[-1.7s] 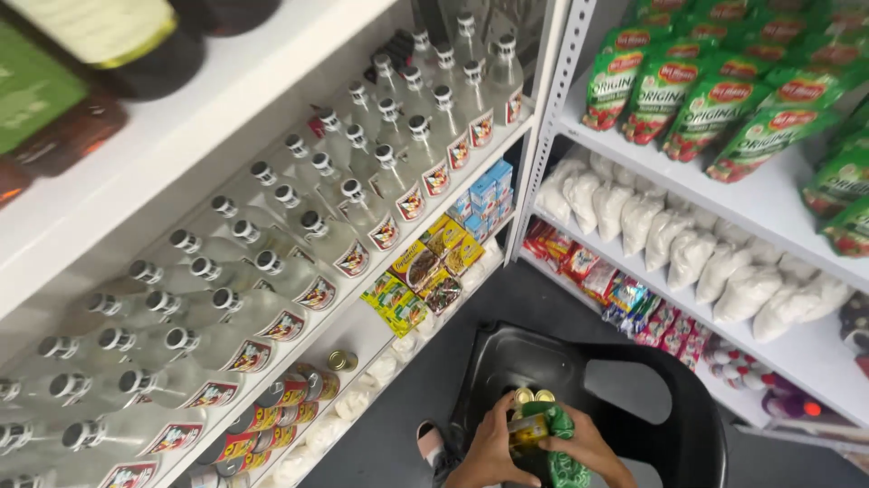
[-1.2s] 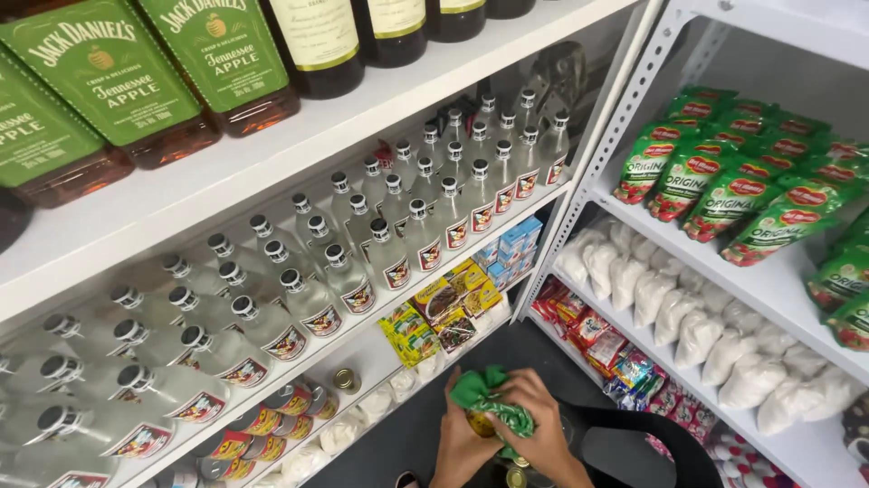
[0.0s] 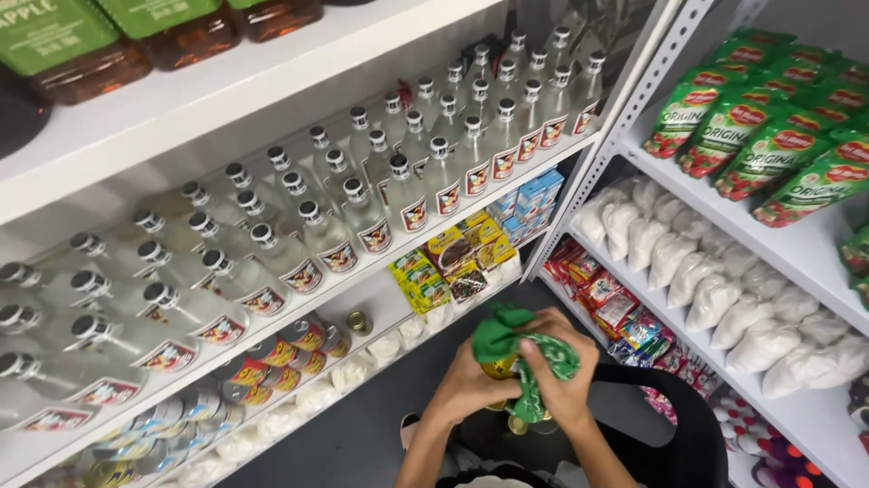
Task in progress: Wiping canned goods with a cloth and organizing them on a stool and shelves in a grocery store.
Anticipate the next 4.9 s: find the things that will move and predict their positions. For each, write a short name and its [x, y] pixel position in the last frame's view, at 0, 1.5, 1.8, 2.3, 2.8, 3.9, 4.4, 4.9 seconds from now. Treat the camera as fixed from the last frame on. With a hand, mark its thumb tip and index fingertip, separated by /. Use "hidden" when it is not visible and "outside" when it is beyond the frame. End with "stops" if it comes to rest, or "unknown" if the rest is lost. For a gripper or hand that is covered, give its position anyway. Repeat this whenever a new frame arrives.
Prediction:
green patterned cloth: [530, 355] [544, 385] [535, 412] [417, 380] [355, 409] outside outside [511, 462]
small gold can: [500, 366] [528, 430] [490, 409] [427, 424] [383, 419] [373, 324] [379, 317] [379, 317]
left hand: [520, 385]/[526, 336] [550, 440]/[511, 371] [510, 419]/[478, 389] [426, 422]/[413, 392] [392, 424]/[345, 406] outside outside/[373, 475] [500, 440]/[490, 432]
right hand: [523, 344]/[523, 348] [555, 391]/[542, 394] [527, 388]/[519, 392] [444, 388]/[431, 375] [364, 424]/[368, 399] [381, 332]/[363, 314] [423, 404]/[418, 370] [510, 457]/[519, 427]

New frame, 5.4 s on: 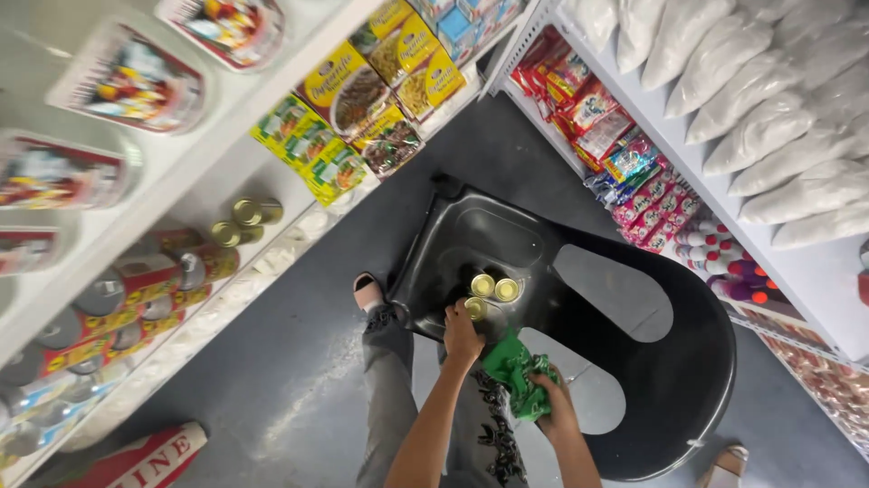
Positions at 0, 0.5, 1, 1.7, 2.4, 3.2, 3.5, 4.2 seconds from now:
green patterned cloth: [520, 375] [527, 385] [520, 376] [464, 419] outside outside outside [260, 447]
small gold can: [474, 310] [466, 313] [483, 381] outside outside outside outside [295, 416]
left hand: [478, 338]/[463, 300] [480, 323]/[465, 301] [501, 405]/[475, 374] outside/[338, 406] outside/[245, 487] outside/[271, 477] outside/[299, 434] [227, 440]/[261, 404]
right hand: [535, 379]/[536, 359] [538, 389]/[540, 365] [527, 369]/[517, 345] [450, 410]/[468, 383] outside outside/[293, 452] outside/[250, 464] [293, 437]/[269, 397]

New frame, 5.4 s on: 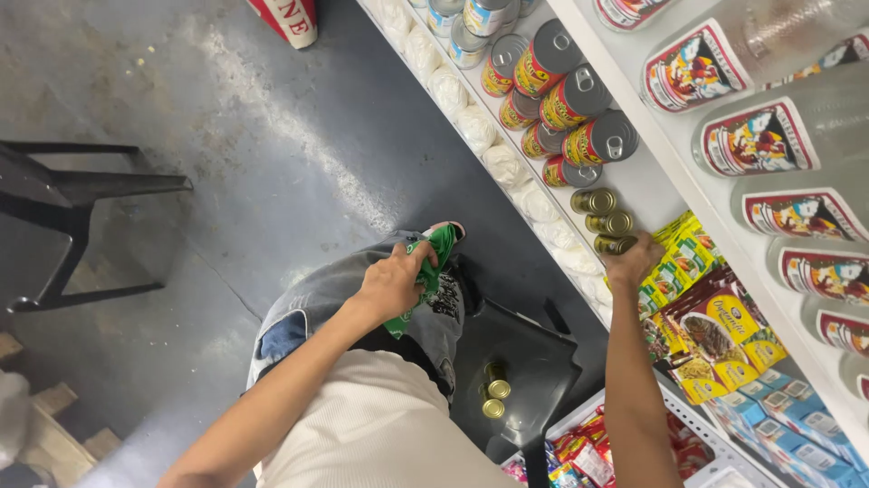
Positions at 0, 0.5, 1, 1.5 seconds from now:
green patterned cloth: [424, 271] [456, 288] [464, 387] [423, 410]
left hand: [421, 290]/[428, 259] [450, 306]/[465, 249] [445, 393]/[481, 365] [420, 412]/[436, 382]
right hand: [601, 251]/[639, 228] [511, 333]/[535, 324] [480, 419]/[506, 433] [485, 418]/[501, 424]

